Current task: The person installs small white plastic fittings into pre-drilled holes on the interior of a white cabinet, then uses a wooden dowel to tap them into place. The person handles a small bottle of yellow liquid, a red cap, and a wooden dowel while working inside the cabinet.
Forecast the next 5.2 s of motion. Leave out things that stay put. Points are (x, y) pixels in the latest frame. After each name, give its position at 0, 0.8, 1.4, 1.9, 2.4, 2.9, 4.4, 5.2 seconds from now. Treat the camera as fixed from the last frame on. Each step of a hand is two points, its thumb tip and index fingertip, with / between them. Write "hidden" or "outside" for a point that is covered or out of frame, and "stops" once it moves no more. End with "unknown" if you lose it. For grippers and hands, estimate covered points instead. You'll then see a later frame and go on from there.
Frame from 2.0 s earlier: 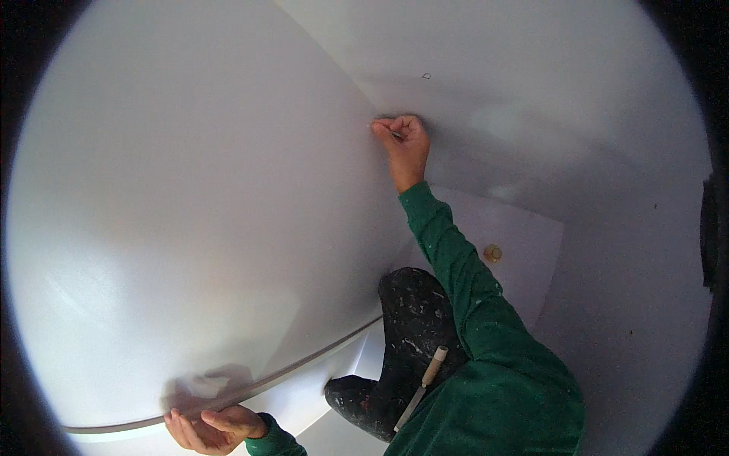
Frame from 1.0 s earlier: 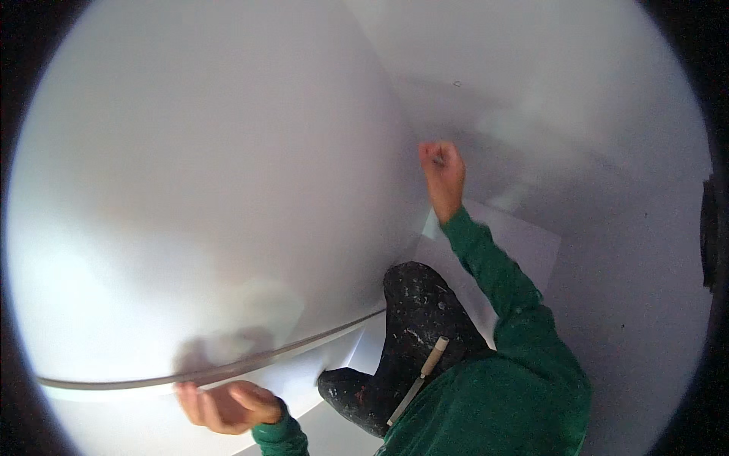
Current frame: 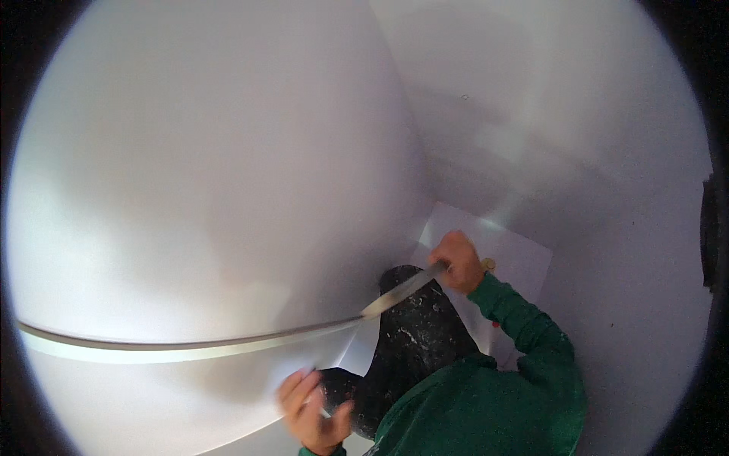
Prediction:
metal file with wooden handle and taped ends: (424, 277) (479, 173) (475, 177) (474, 178) (510, 224) (483, 203) (453, 176) (453, 176)
left hand: (344, 397)/(309, 377) (211, 353)/(160, 366) (222, 362)/(159, 356) (217, 360)/(158, 358) (219, 363)/(160, 358) (229, 356)/(175, 371) (213, 348)/(169, 369) (212, 348)/(168, 367)
right hand: (437, 268)/(433, 262) (463, 149)/(448, 144) (455, 154)/(443, 148) (458, 153)/(442, 146) (480, 219)/(470, 209) (480, 213)/(473, 203) (456, 183)/(442, 155) (456, 182)/(443, 155)

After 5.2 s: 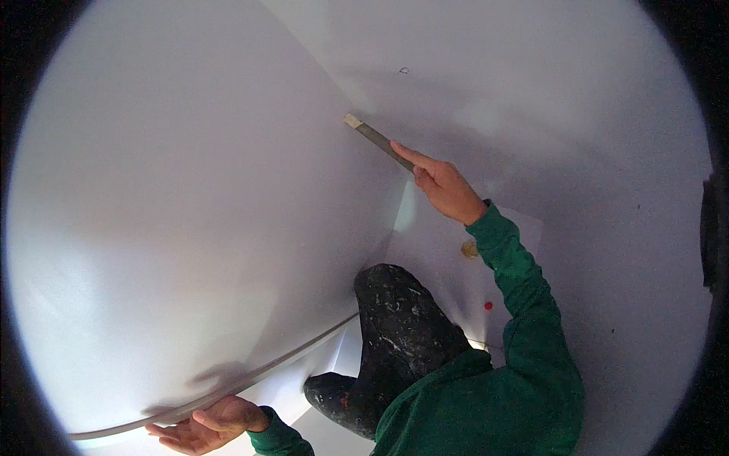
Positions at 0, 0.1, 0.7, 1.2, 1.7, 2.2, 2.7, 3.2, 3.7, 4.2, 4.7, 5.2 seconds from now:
metal file with wooden handle and taped ends: (410, 166) (411, 166) (410, 165) (411, 164) (408, 166) (418, 166) (413, 166) (412, 167) (416, 271) (415, 364) (406, 358) (405, 361)
left hand: (187, 412)/(158, 436) (188, 413)/(158, 436) (188, 412)/(159, 438) (188, 413)/(158, 438) (187, 414)/(158, 436) (194, 413)/(162, 439) (193, 411)/(163, 434) (192, 414)/(161, 437) (276, 418)/(232, 424) (407, 391)/(394, 378) (387, 385)/(371, 372) (374, 383)/(358, 370)
right hand: (416, 170)/(395, 141) (416, 170)/(395, 142) (416, 169)/(394, 141) (419, 168)/(396, 141) (414, 172)/(390, 140) (426, 170)/(404, 142) (419, 169)/(397, 142) (417, 171)/(394, 145) (420, 280)/(417, 272) (424, 297)/(427, 294) (458, 278)/(460, 277) (455, 273)/(459, 273)

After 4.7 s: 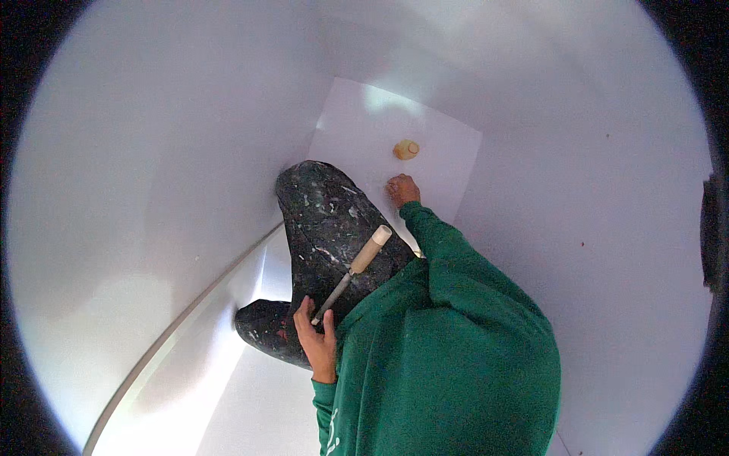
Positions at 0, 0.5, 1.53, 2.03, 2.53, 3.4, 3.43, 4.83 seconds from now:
small white plastic fitting: hidden hidden (301, 298) (297, 323) (287, 333) (292, 331) (292, 332) (282, 336)
left hand: (329, 312)/(307, 298) (314, 312)/(293, 299) (303, 304)/(301, 290) (289, 335)/(270, 298) (282, 342)/(264, 305) (288, 340)/(271, 305) (288, 340)/(271, 305) (279, 346)/(243, 311)
right hand: (388, 186)/(390, 185) (384, 180)/(388, 181) (314, 298)/(305, 299) (426, 173)/(427, 166) (433, 224)/(430, 210) (427, 219)/(425, 208) (427, 219)/(426, 207) (331, 319)/(290, 350)

